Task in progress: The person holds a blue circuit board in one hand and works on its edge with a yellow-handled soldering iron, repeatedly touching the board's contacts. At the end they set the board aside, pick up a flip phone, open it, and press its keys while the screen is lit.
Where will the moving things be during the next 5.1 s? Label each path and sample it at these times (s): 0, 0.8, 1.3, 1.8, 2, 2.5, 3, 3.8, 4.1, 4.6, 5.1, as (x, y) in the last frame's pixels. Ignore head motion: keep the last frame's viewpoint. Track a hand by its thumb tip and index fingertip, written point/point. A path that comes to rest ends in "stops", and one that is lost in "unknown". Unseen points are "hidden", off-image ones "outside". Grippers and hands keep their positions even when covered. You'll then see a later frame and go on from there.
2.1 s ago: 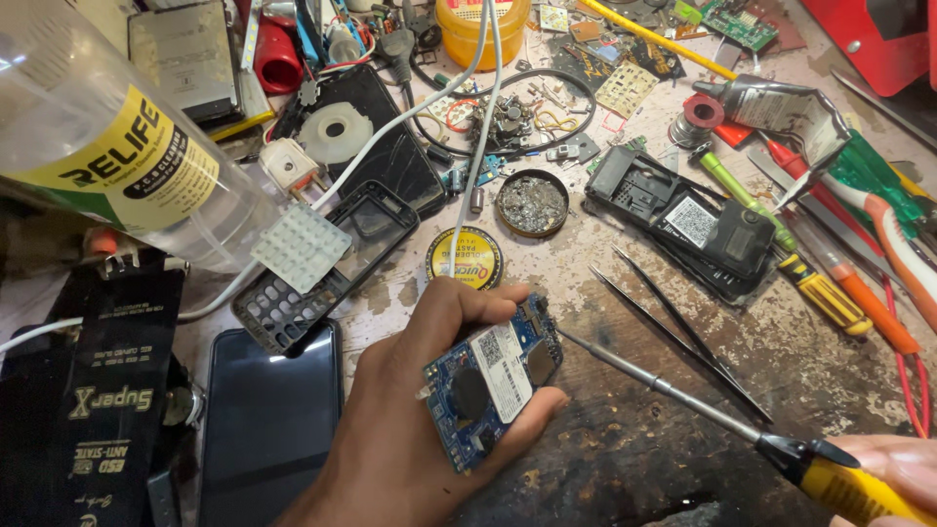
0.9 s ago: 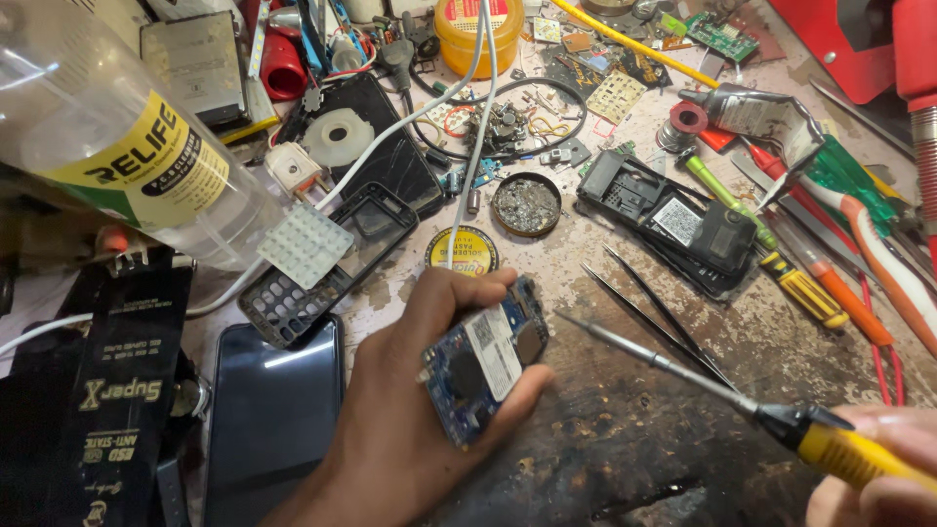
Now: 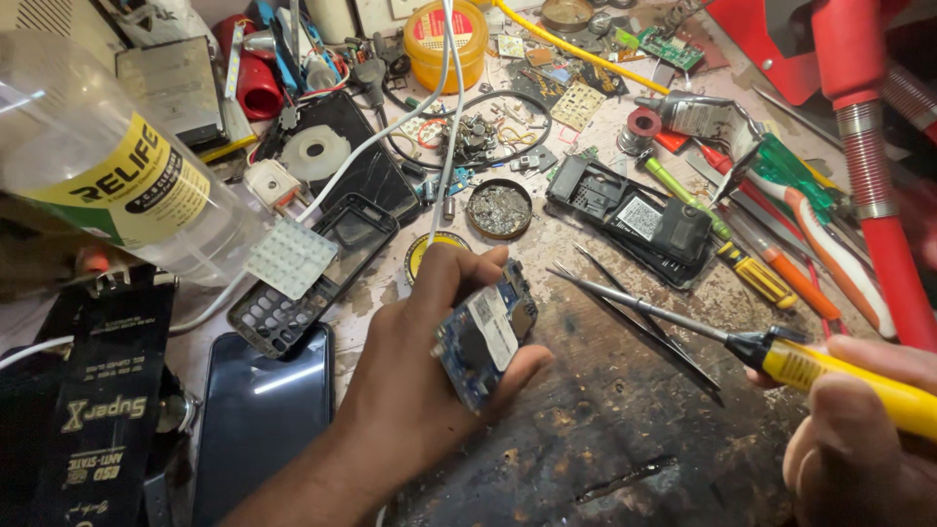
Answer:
yellow-handled soldering iron: (801, 367) (785, 390) (773, 390) (795, 388) (780, 390) (770, 391) (778, 396) (767, 393) (781, 402) (768, 400) (768, 401)
left hand: (542, 356)/(481, 277) (541, 361)/(481, 289) (542, 362)/(488, 287) (537, 363)/(487, 286) (537, 363)/(487, 286) (537, 363)/(487, 286) (540, 362)/(490, 288) stops
right hand: (834, 407)/(837, 376) (827, 406)/(835, 382) (802, 397)/(824, 378) (833, 404)/(840, 372) (816, 395)/(824, 377) (807, 407)/(825, 390) (806, 391)/(824, 378) (795, 408)/(813, 378) (839, 441)/(843, 440) (804, 397)/(819, 375) (811, 415)/(824, 400)

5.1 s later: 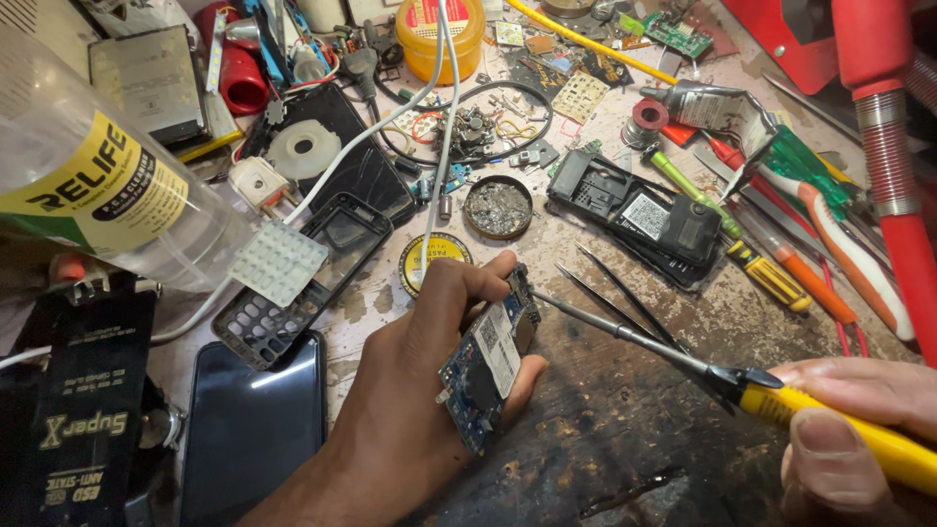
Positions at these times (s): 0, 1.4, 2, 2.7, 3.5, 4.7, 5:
right hand: (821, 419)/(834, 403) (818, 419)/(832, 385) (811, 431)/(823, 393) (808, 432)/(818, 394) (807, 429)/(825, 392) stops

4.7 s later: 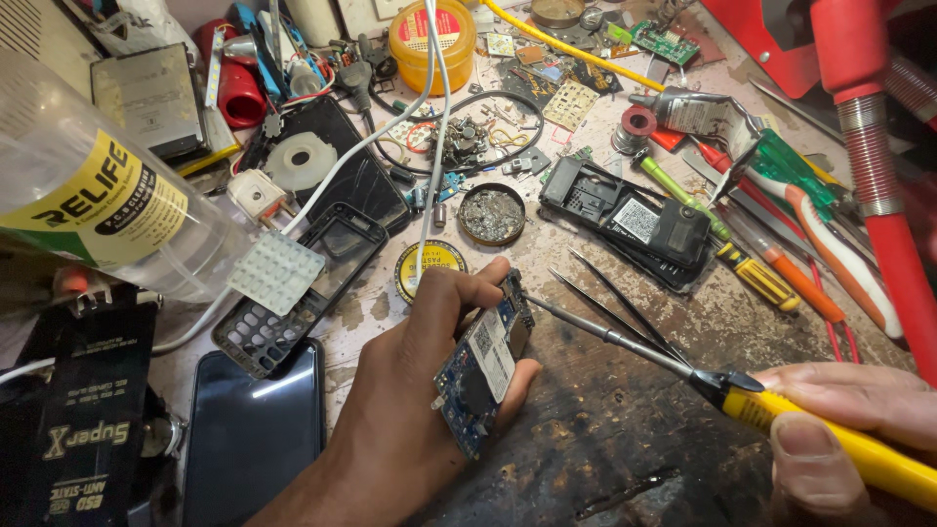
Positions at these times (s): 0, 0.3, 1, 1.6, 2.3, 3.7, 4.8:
blue circuit board: (483, 363) (483, 363) (484, 363) (483, 363) (483, 364) (463, 355) (480, 362)
right hand: (792, 417)/(811, 386) (799, 421)/(815, 388) (798, 423)/(815, 403) (809, 428)/(820, 389) (794, 416)/(817, 411) (778, 404)/(810, 394) (778, 403)/(816, 395)

